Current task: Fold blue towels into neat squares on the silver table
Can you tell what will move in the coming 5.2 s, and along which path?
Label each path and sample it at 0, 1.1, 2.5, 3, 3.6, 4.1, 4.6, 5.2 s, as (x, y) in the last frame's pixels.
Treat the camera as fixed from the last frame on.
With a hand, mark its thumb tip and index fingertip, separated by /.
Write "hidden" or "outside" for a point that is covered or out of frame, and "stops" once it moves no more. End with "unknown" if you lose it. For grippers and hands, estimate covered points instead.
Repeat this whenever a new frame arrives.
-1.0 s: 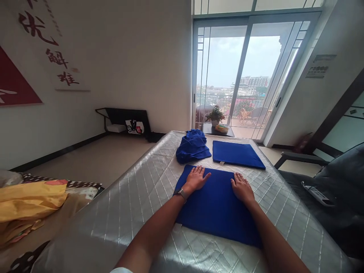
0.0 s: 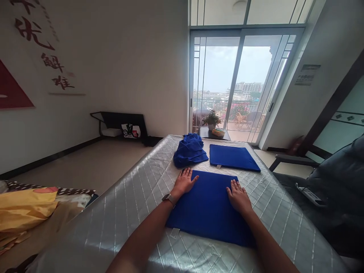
left hand: (198, 176)/(192, 169) (215, 186)/(212, 178) (226, 197)/(222, 185) (221, 200)/(216, 188) (195, 195)/(189, 183) (197, 198)/(191, 184) (245, 238)/(242, 212) (188, 227)/(189, 207)
right hand: (228, 188)/(232, 181) (229, 188)/(231, 181) (229, 198)/(232, 188) (230, 197)/(233, 188) (234, 202)/(234, 191) (241, 233)/(237, 217) stops

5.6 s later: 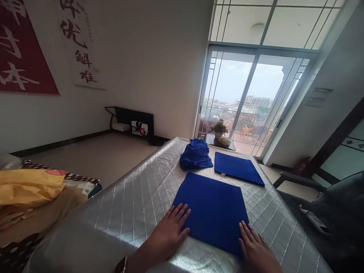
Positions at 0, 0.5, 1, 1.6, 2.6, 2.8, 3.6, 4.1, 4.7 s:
left hand: (190, 230)/(193, 211) (213, 233)/(210, 211) (237, 237)/(238, 215) (215, 248)/(223, 223) (230, 241)/(237, 221) (246, 223)/(246, 205) (198, 194)/(192, 181) (197, 196)/(191, 182) (206, 197)/(201, 182)
right hand: (240, 241)/(236, 226) (234, 232)/(237, 217) (234, 232)/(237, 218) (236, 221)/(239, 209) (231, 208)/(234, 198) (234, 213)/(233, 200) (232, 207)/(235, 198) (232, 192)/(234, 187) (230, 193)/(234, 186)

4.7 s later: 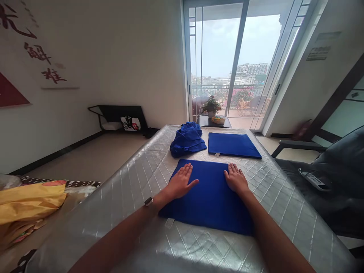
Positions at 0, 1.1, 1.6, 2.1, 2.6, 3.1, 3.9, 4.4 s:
left hand: (199, 180)/(193, 166) (190, 164)/(184, 158) (190, 164)/(185, 158) (189, 164)/(185, 158) (189, 165)/(184, 158) (241, 175)/(239, 168) (196, 165)/(189, 159) (195, 165)/(189, 159)

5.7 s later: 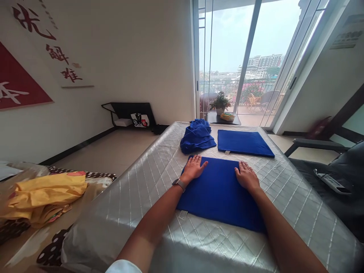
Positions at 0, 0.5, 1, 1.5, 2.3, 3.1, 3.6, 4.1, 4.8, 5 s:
left hand: (207, 163)/(202, 156) (203, 162)/(196, 156) (203, 162)/(196, 154) (245, 185)/(240, 173) (199, 177)/(193, 166) (234, 203)/(231, 185) (191, 204)/(190, 184) (199, 206)/(198, 184) (219, 225)/(223, 201) (205, 234)/(212, 209)
right hand: (236, 168)/(240, 162) (237, 168)/(241, 162) (237, 179)/(241, 170) (239, 180)/(240, 171) (240, 187)/(243, 177) (240, 201)/(244, 188) (243, 204)/(243, 190) (245, 215)/(247, 199) (245, 217)/(247, 200) unknown

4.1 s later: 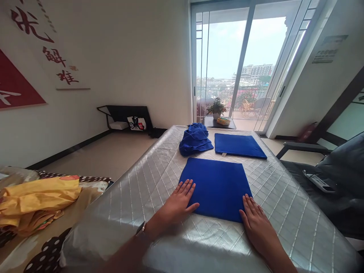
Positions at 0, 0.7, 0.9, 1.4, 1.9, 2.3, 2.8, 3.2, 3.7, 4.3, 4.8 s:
left hand: (199, 204)/(198, 184) (218, 220)/(221, 198) (205, 228)/(212, 206) (218, 220)/(223, 197) (187, 205)/(187, 187) (185, 205)/(184, 188) (185, 206)/(184, 187) (197, 204)/(196, 185) (240, 199)/(234, 182) (196, 190)/(192, 176) (197, 191)/(191, 176)

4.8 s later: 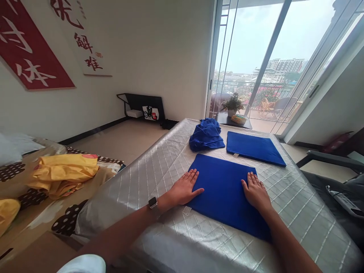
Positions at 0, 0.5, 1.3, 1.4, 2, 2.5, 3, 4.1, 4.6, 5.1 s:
left hand: (204, 190)/(199, 173) (253, 188)/(246, 176) (211, 166)/(204, 157) (211, 166)/(204, 158) (211, 164)/(204, 157) (253, 175)/(248, 168) (214, 162)/(208, 156) (213, 162)/(207, 153) (255, 184)/(248, 174) (210, 168)/(203, 160)
right hand: (243, 182)/(249, 174) (247, 184)/(249, 175) (248, 176)/(249, 171) (246, 172)/(250, 167) (244, 173)/(249, 167) (247, 175)/(249, 168) (245, 173)/(249, 168) (246, 180)/(250, 173) stops

